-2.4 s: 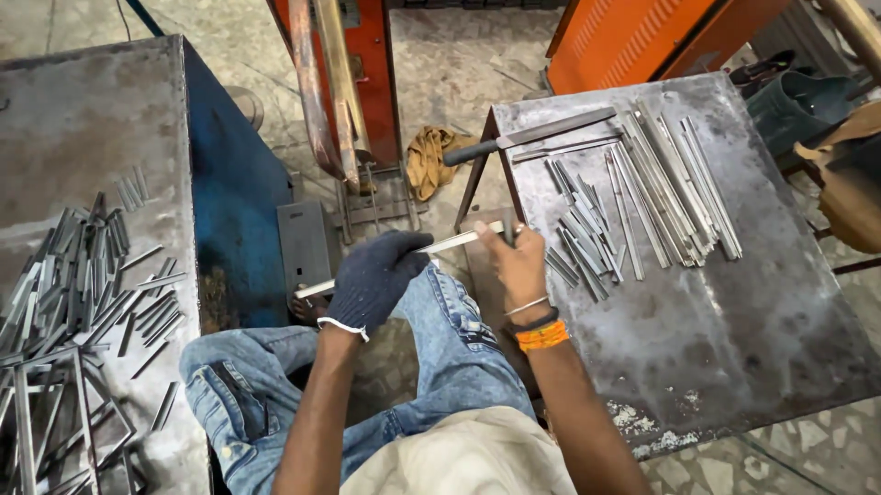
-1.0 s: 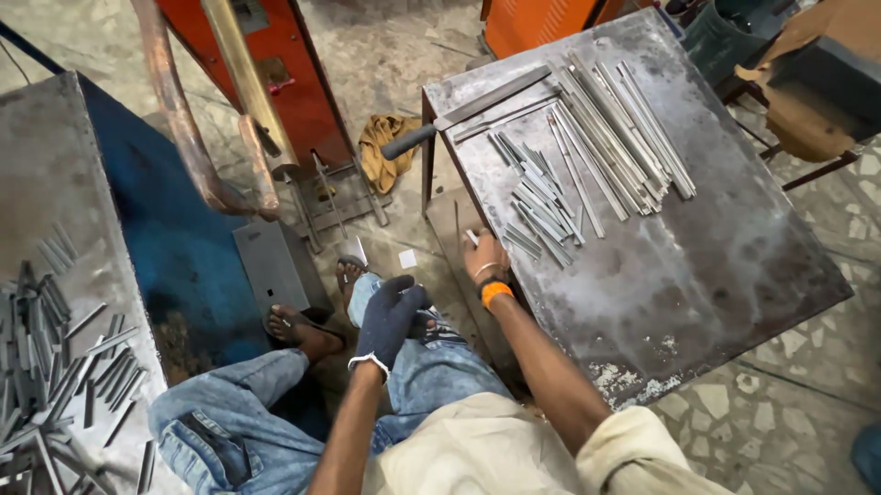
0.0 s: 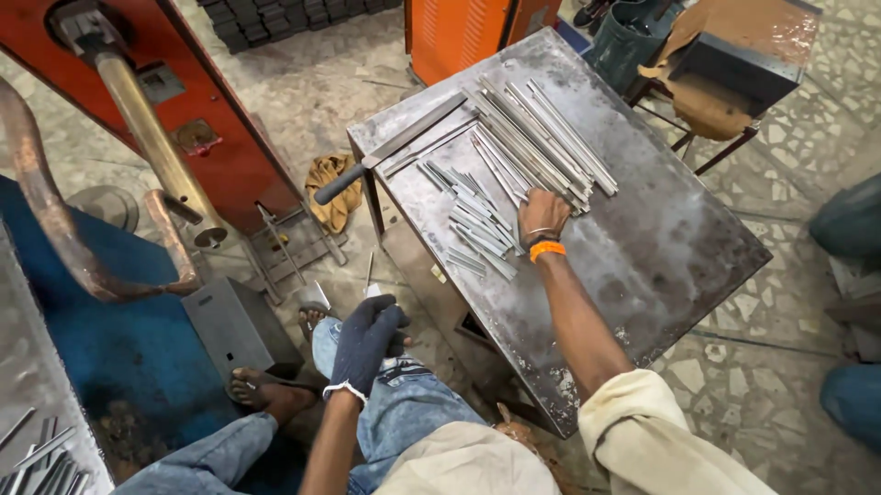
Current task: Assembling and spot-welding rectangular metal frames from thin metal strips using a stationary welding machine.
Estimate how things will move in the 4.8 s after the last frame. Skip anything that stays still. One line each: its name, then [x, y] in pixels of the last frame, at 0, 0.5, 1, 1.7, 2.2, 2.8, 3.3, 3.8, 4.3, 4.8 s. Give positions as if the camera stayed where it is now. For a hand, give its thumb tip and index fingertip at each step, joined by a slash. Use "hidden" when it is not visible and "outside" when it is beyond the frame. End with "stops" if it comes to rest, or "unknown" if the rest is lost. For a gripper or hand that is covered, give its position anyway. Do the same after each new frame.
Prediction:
long metal strip: [500, 173] [497, 174] [509, 184] [472, 223] [473, 220] [464, 229] [317, 283] [97, 464] outside outside
short metal strip: hidden hidden hidden hidden hidden hidden [367, 240] [325, 288] [182, 310] [177, 307]
left hand: [392, 311]/[395, 301] [408, 310]/[410, 301] [412, 305]/[416, 297] [409, 301]/[414, 293] [420, 290]/[427, 284] [421, 280]/[427, 274] [343, 246]/[344, 226] [209, 348]/[203, 336] [103, 362]/[100, 333] [94, 357]/[86, 335]
right hand: [525, 204]/[530, 198] [516, 205]/[523, 203] [515, 210]/[527, 206] [453, 208]/[458, 206] [449, 207]/[450, 195] [446, 203]/[456, 195] [360, 252]/[359, 238] [327, 300]/[322, 286] [179, 323]/[174, 290] [170, 315]/[171, 285]

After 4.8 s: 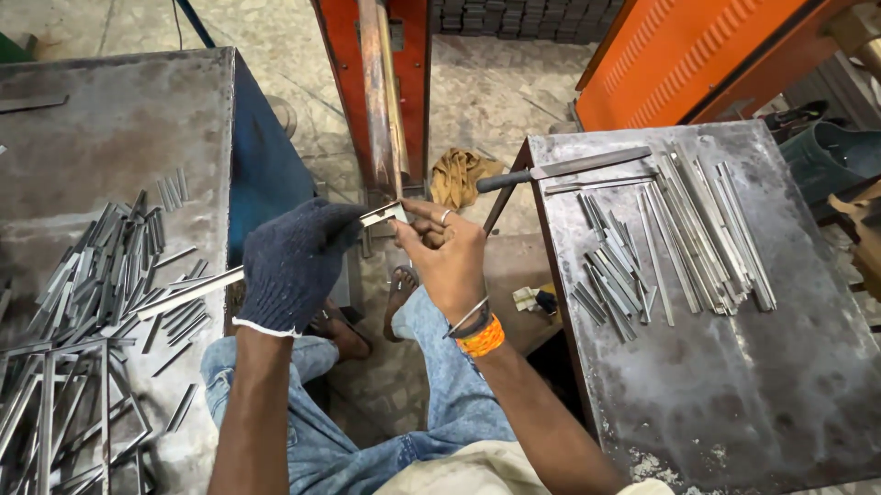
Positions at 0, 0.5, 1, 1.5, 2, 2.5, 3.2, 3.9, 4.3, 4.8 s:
long metal strip: [268, 263] [265, 252] [270, 251] [270, 246] [272, 247] [266, 242] [270, 240] [284, 235] [384, 267] [557, 303]
short metal strip: [402, 220] [402, 214] [405, 222] [406, 211] [403, 210] [402, 210] [405, 211] [412, 209] [497, 241] hidden
left hand: [354, 231]/[356, 212] [356, 219]/[355, 203] [358, 223]/[361, 208] [355, 217]/[357, 201] [357, 219]/[359, 200] [355, 217]/[356, 200] [360, 213]/[363, 196] [363, 221]/[370, 203] [375, 279]/[377, 263] [504, 287]/[497, 282]
right hand: [397, 224]/[403, 202] [396, 215]/[400, 198] [397, 221]/[420, 172] [400, 218]/[410, 187] [398, 215]/[404, 201] [397, 213]/[403, 197] [402, 214]/[405, 194] [404, 212]/[444, 157] [487, 246]/[523, 201] [579, 309]/[566, 286]

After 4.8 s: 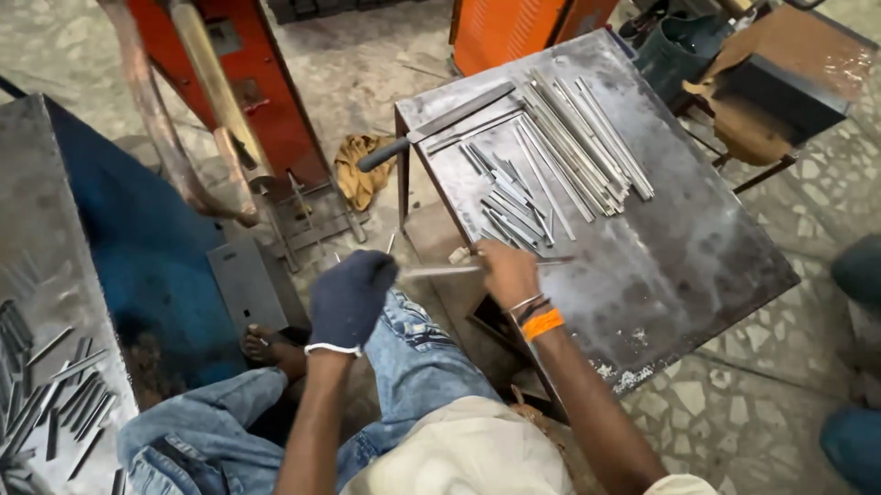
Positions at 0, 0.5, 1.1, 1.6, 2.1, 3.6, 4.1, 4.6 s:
long metal strip: [461, 268] [515, 252] [377, 222] [362, 192] [367, 185] [308, 286] [303, 299] [257, 332]
short metal strip: hidden hidden hidden [479, 200] [487, 188] [410, 218] [419, 307] [360, 398]
short metal strip: hidden hidden [224, 262] [234, 234] [237, 230] [182, 297] [193, 240] [195, 213]
long metal strip: hidden hidden [542, 198] [542, 198] [542, 198] [542, 198] [534, 168] [575, 203]
left hand: [398, 270]/[392, 266] [411, 263]/[406, 251] [231, 272]/[208, 249] [240, 244]/[223, 218] [243, 238]/[234, 217] [302, 281]/[324, 269] [284, 283]/[277, 266] [237, 306]/[211, 280]
right hand: [489, 267]/[471, 249] [503, 245]/[501, 229] [357, 231]/[354, 210] [321, 209]/[304, 184] [327, 206]/[316, 187] [368, 320]/[371, 328] [546, 187]/[554, 183] [574, 212]/[576, 211]

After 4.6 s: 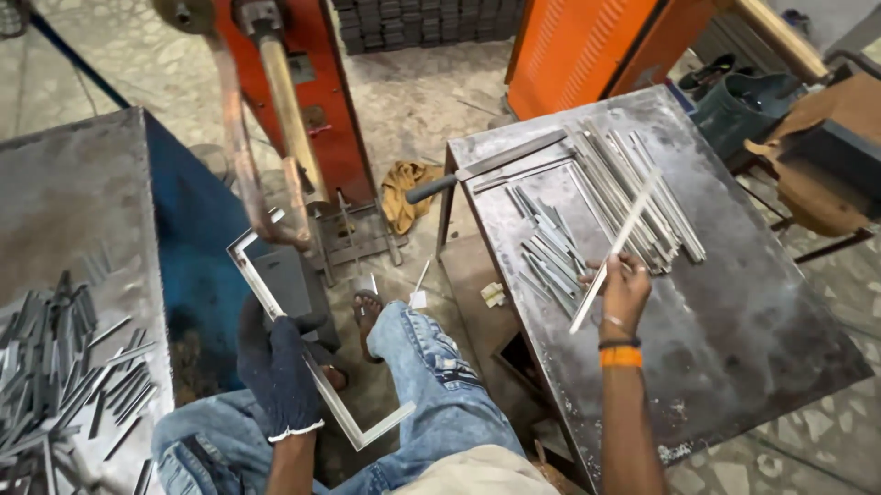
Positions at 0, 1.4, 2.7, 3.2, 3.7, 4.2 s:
long metal strip: [297, 348] [290, 389] [434, 245] [441, 283] stops
short metal strip: [387, 425] outside [524, 171] [538, 231] stops
short metal strip: [256, 231] [263, 255] [322, 271] [314, 266] stops
long metal strip: [615, 250] [317, 391] [375, 213] [375, 246] [379, 248] [385, 244]
left hand: [283, 321]/[262, 294] [283, 358]/[262, 322] [331, 312]/[316, 313] [320, 268]/[305, 243] stops
right hand: [612, 256]/[614, 256] [330, 324]/[328, 269] [359, 229]/[350, 205] [356, 246]/[335, 230] stops

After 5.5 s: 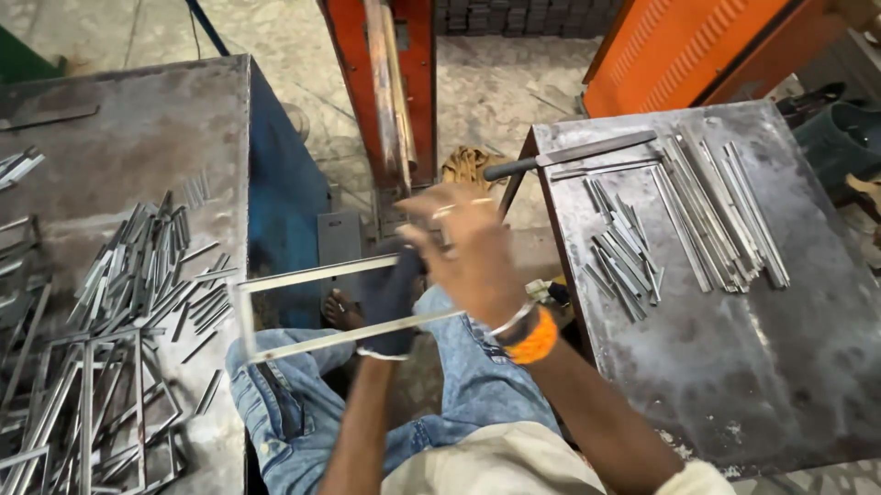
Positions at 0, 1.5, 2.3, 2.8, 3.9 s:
long metal strip: [361, 333] [303, 289] [267, 340] outside hidden
short metal strip: hidden [408, 223] [305, 247] hidden hidden
short metal strip: [245, 323] [155, 295] hidden hidden hidden
long metal strip: [337, 271] [270, 229] [224, 308] outside hidden
left hand: [409, 252]/[417, 245] [246, 190]/[295, 233] [229, 322]/[207, 328] [119, 456]/[102, 438] [519, 288]/[521, 273]
right hand: [401, 235]/[401, 209] [401, 204]/[403, 184] [371, 301]/[380, 299] [368, 320]/[371, 316] [674, 237]/[687, 231]

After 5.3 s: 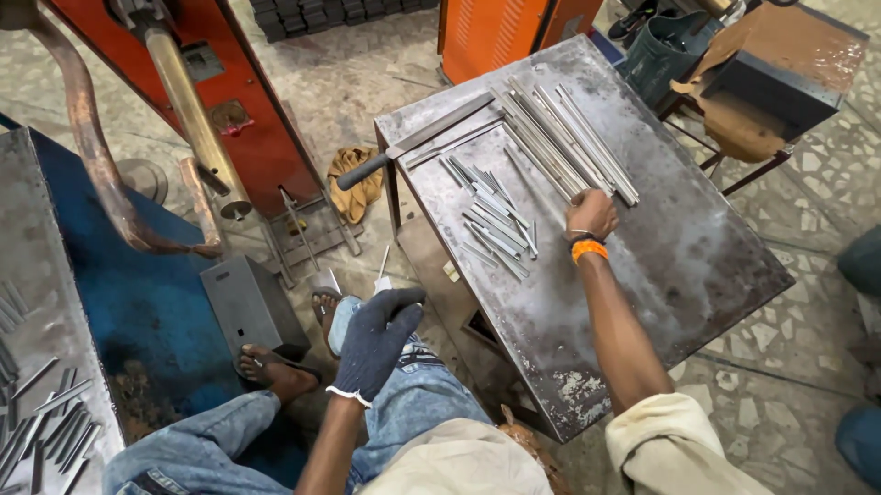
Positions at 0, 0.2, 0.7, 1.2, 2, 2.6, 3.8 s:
long metal strip: [534, 190] [530, 196] [522, 188] [528, 183] [354, 286] [332, 298] [91, 367]
short metal strip: hidden hidden hidden hidden hidden [459, 166] [250, 277]
left hand: [415, 311]/[417, 296] [423, 311]/[424, 295] [423, 316]/[425, 302] [426, 317]/[429, 303] [363, 259]/[359, 242] [357, 269]/[357, 256] [188, 301]/[182, 286]
right hand: [573, 209]/[574, 201] [564, 212]/[568, 207] [550, 221]/[554, 220] [552, 220]/[553, 219] [453, 214]/[457, 216] [456, 174]/[462, 175] [254, 294]/[240, 252]

